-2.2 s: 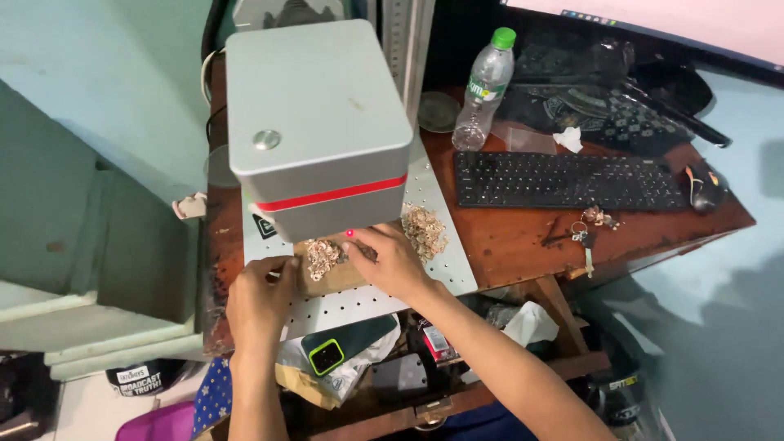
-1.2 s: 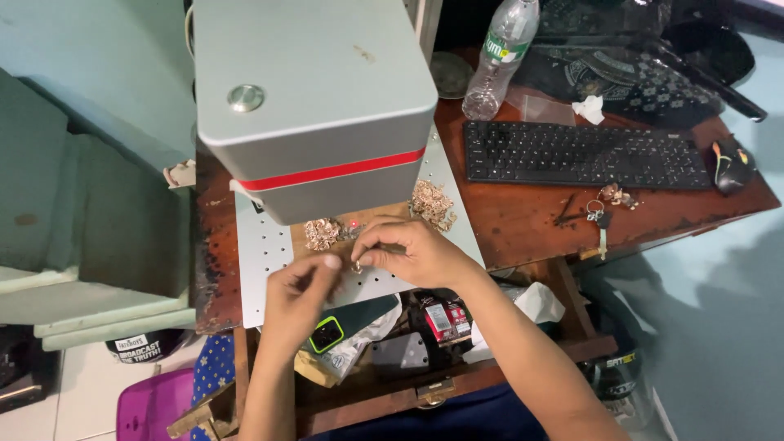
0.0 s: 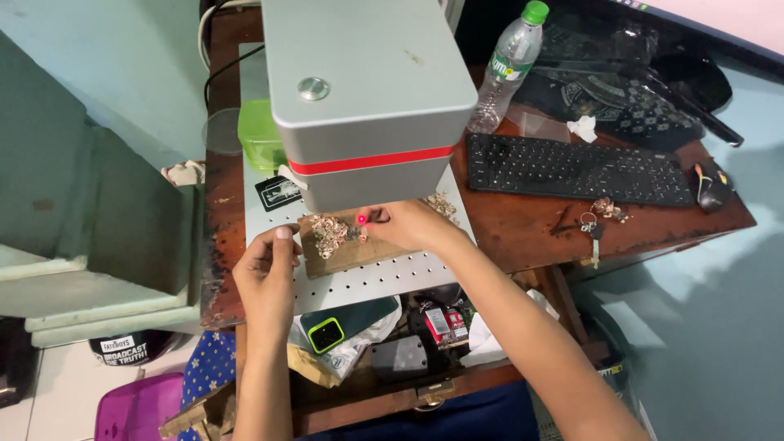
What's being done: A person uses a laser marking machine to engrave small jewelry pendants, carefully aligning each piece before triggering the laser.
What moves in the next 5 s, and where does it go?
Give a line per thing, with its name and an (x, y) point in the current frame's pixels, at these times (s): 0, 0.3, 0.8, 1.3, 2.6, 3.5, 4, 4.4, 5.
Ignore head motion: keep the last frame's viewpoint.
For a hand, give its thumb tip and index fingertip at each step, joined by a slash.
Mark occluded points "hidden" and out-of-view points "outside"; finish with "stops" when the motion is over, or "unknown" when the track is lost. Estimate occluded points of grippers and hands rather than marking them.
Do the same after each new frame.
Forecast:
wooden block: (358, 243) (358, 243) (358, 243) (363, 235) (367, 231) (373, 227) (386, 223) stops
left hand: (282, 230)/(296, 229) (278, 229)/(292, 229) (271, 228)/(285, 228) (329, 275)/(295, 234) stops
right hand: (365, 239)/(365, 231) (359, 233)/(361, 226) (364, 227)/(362, 208) (408, 262)/(415, 207) (409, 254)/(417, 213) (411, 258)/(419, 212) (418, 254)/(423, 201) (374, 243)/(371, 220) (370, 223)/(368, 221)

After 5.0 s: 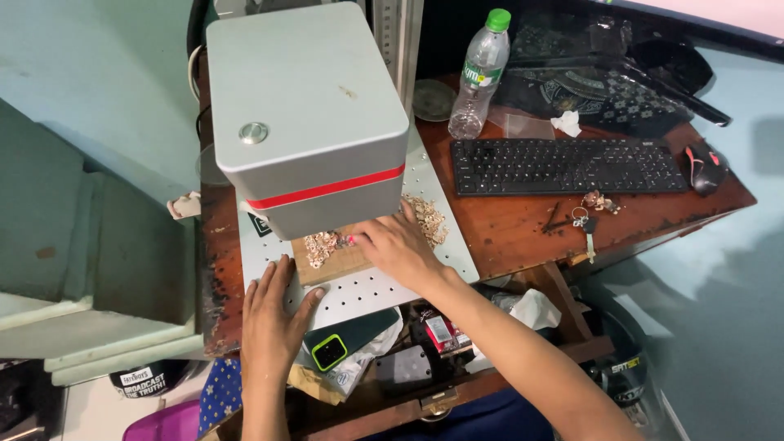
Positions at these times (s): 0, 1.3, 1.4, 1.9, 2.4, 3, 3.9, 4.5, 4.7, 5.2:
small rose-gold pendant: hidden hidden hidden hidden (335, 270) (347, 266) (346, 268) (351, 262) (351, 260) (349, 251)
left hand: (319, 292)/(286, 257) (314, 267)/(308, 266) (317, 264)/(312, 262) (334, 261)/(336, 257) (339, 274)/(326, 255) (341, 274)/(346, 259) (343, 276)/(347, 275) (284, 256)/(296, 243) (242, 253)/(266, 246) (228, 254)/(266, 247)
right hand: (356, 241)/(355, 239) (397, 237)/(400, 227) (398, 238)/(400, 227) (399, 238)/(400, 226) (345, 282)/(335, 267) (356, 266)/(350, 262) (353, 267)/(347, 261) (355, 260)/(353, 258) (353, 259)/(349, 255) (353, 250)/(352, 248)

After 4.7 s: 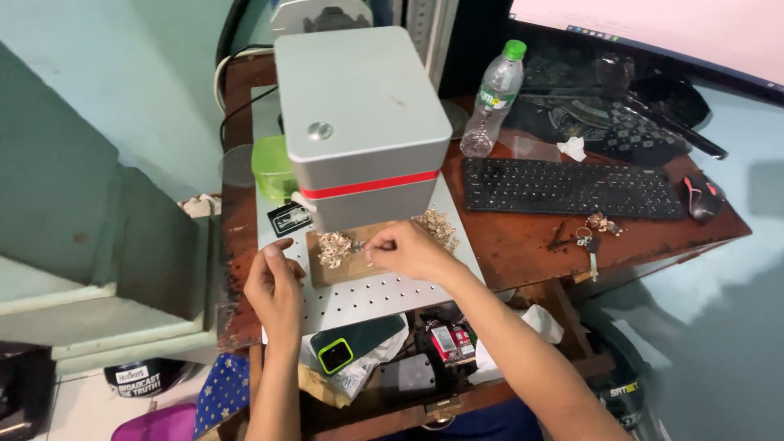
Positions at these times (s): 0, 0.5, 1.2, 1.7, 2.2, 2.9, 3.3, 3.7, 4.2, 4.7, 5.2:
left hand: (268, 247)/(290, 243) (254, 247)/(289, 243) (255, 244)/(289, 245) (326, 275)/(299, 250) (332, 288)/(305, 257) (335, 289)/(308, 258) (337, 290)/(308, 259) (336, 289)/(307, 259) (338, 290)/(306, 255) (322, 279)/(306, 255) (342, 280)/(337, 262)
right hand: (371, 261)/(366, 256) (370, 252)/(368, 250) (356, 245)/(363, 236) (415, 249)/(414, 222) (416, 269)/(412, 238) (418, 265)/(415, 237) (419, 265)/(415, 236) (419, 265)/(415, 237) (418, 266)/(417, 235) (370, 248)/(371, 242) (427, 228)/(427, 213)

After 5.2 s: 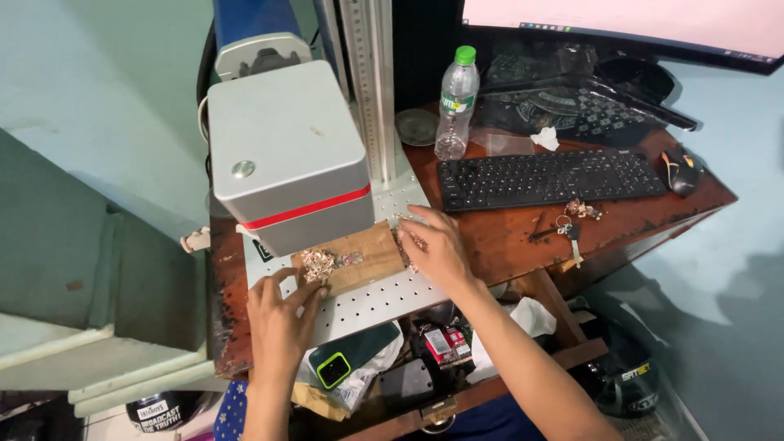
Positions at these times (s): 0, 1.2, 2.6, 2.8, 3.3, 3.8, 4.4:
left hand: (322, 296)/(316, 280) (336, 281)/(339, 272) (343, 294)/(349, 281) (339, 291)/(346, 291) (345, 289)/(347, 283) (285, 272)/(297, 275) (280, 270)/(293, 274)
right hand: (402, 235)/(399, 221) (345, 272)/(341, 260) (346, 285)/(342, 280) (345, 288)/(340, 283) (347, 279)/(344, 279) (348, 267)/(344, 264) (349, 260)/(349, 255)

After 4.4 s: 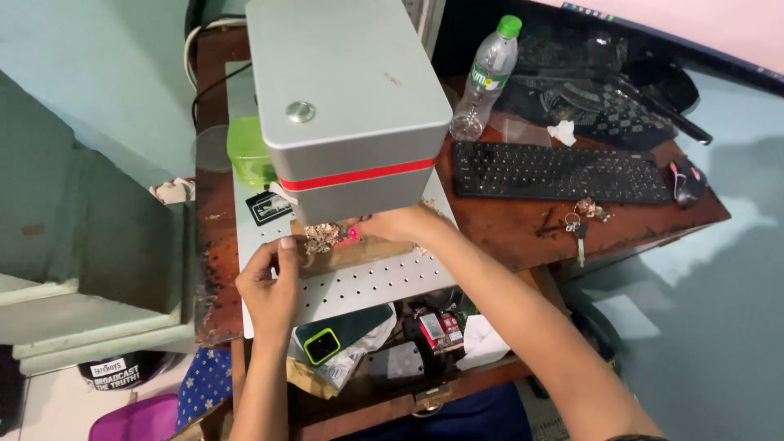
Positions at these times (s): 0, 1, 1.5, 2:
left hand: (289, 238)/(303, 243) (318, 280)/(291, 248) stops
right hand: (356, 234)/(355, 228) (406, 261)/(407, 222) (408, 256)/(406, 227) (406, 256)/(407, 229)

